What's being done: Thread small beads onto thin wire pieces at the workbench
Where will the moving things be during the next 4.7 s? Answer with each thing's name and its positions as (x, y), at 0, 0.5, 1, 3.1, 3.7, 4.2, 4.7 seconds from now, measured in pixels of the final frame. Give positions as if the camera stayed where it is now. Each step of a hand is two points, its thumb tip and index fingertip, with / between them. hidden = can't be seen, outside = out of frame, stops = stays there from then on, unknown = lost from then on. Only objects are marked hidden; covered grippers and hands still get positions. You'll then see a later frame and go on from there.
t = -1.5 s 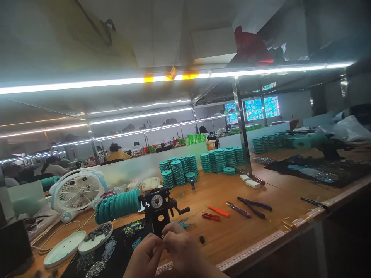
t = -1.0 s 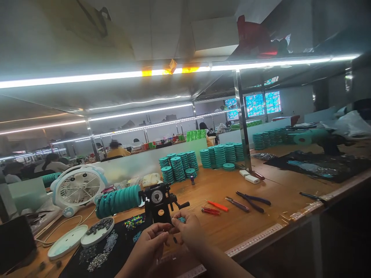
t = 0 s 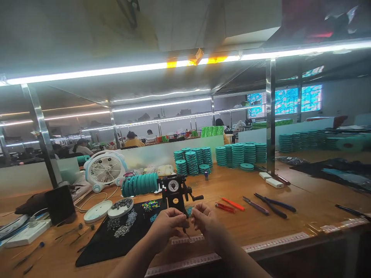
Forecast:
thin wire piece with small beads: (189, 219) (184, 218) (182, 241) (177, 242) (179, 242) (182, 250) (177, 267)
left hand: (187, 216)/(183, 219) (184, 219)/(182, 224) (184, 234)/(182, 244) unknown
right hand: (192, 208)/(194, 211) (186, 208)/(189, 216) (182, 229)/(185, 236) (180, 239)/(185, 245) (181, 232)/(184, 237) (181, 238)/(187, 248) (180, 258)/(174, 262)

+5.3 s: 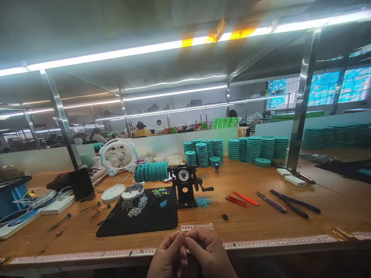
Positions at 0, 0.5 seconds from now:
right hand: (182, 235)/(184, 251) (194, 241)/(194, 251)

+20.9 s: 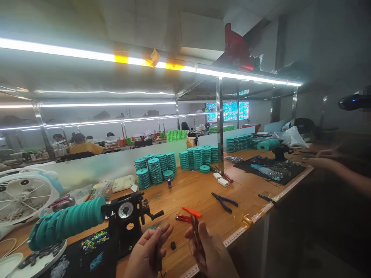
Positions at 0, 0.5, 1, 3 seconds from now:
thin wire piece with small beads: (159, 242) (168, 234) (175, 224) outside
purple-handled thread snips: (196, 231) (174, 241) (192, 225) (211, 222)
left hand: (165, 229)/(159, 233) (170, 226)/(165, 232) (173, 214)/(170, 217) unknown
right hand: (198, 219)/(185, 238) (178, 226)/(175, 256) (195, 213)/(187, 233) outside

